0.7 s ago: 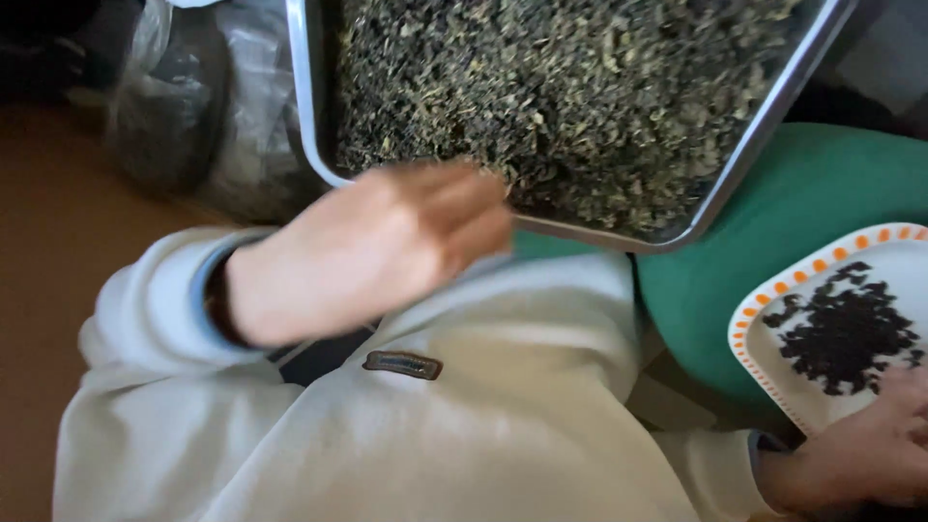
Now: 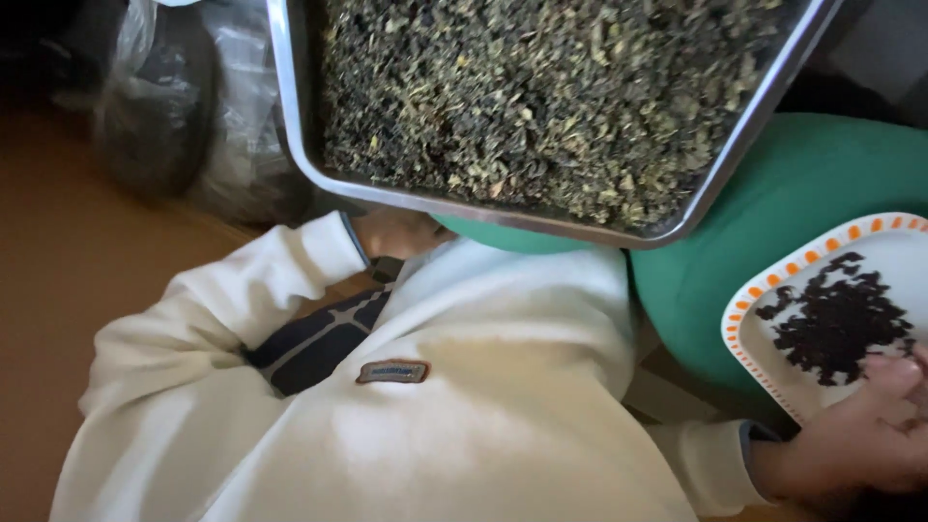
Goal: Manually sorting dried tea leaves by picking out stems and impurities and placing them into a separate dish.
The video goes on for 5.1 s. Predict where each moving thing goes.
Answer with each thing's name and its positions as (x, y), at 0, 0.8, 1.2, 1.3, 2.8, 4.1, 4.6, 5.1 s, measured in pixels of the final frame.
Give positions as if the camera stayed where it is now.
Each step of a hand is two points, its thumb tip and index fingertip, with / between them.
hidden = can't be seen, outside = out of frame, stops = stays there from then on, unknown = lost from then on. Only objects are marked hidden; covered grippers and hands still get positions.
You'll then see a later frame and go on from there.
left hand: (446, 254)/(442, 255) (451, 248)/(448, 251) (589, 349)/(552, 328) (618, 347)/(581, 341) (485, 201)/(499, 196) (675, 269)/(693, 262) (655, 301)/(656, 276) (520, 181)/(506, 161)
right hand: (908, 368)/(891, 359) outside (661, 381)/(655, 341) (649, 384)/(648, 343) outside (676, 293)/(672, 214) (702, 298)/(703, 303) outside

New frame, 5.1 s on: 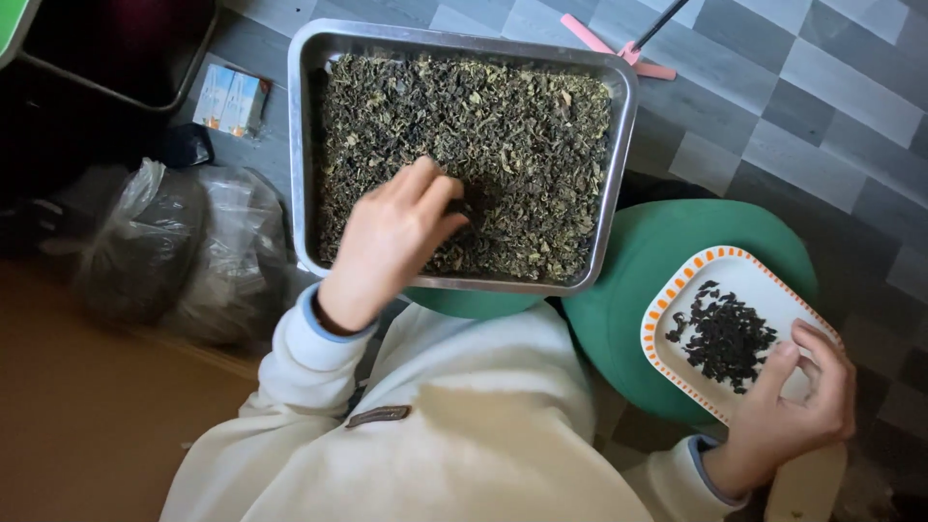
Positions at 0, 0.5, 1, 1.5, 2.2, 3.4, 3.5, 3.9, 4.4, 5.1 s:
left hand: (458, 213)/(446, 194) (479, 211)/(475, 182) (471, 189)/(476, 189) (477, 205)/(478, 191) (475, 189)/(476, 188) (534, 232)/(536, 226) (532, 231)/(535, 226) (536, 233)/(545, 236) (533, 233)/(543, 238) (531, 232)/(535, 230)
right hand: (799, 342)/(793, 329) (751, 324)/(739, 319) (707, 305)/(701, 300) (687, 300)/(680, 297) (680, 308)/(677, 306) (543, 237)/(544, 227) (547, 238)/(548, 229) (554, 237)/(555, 230) (549, 244)/(547, 238) (558, 242)/(557, 240)

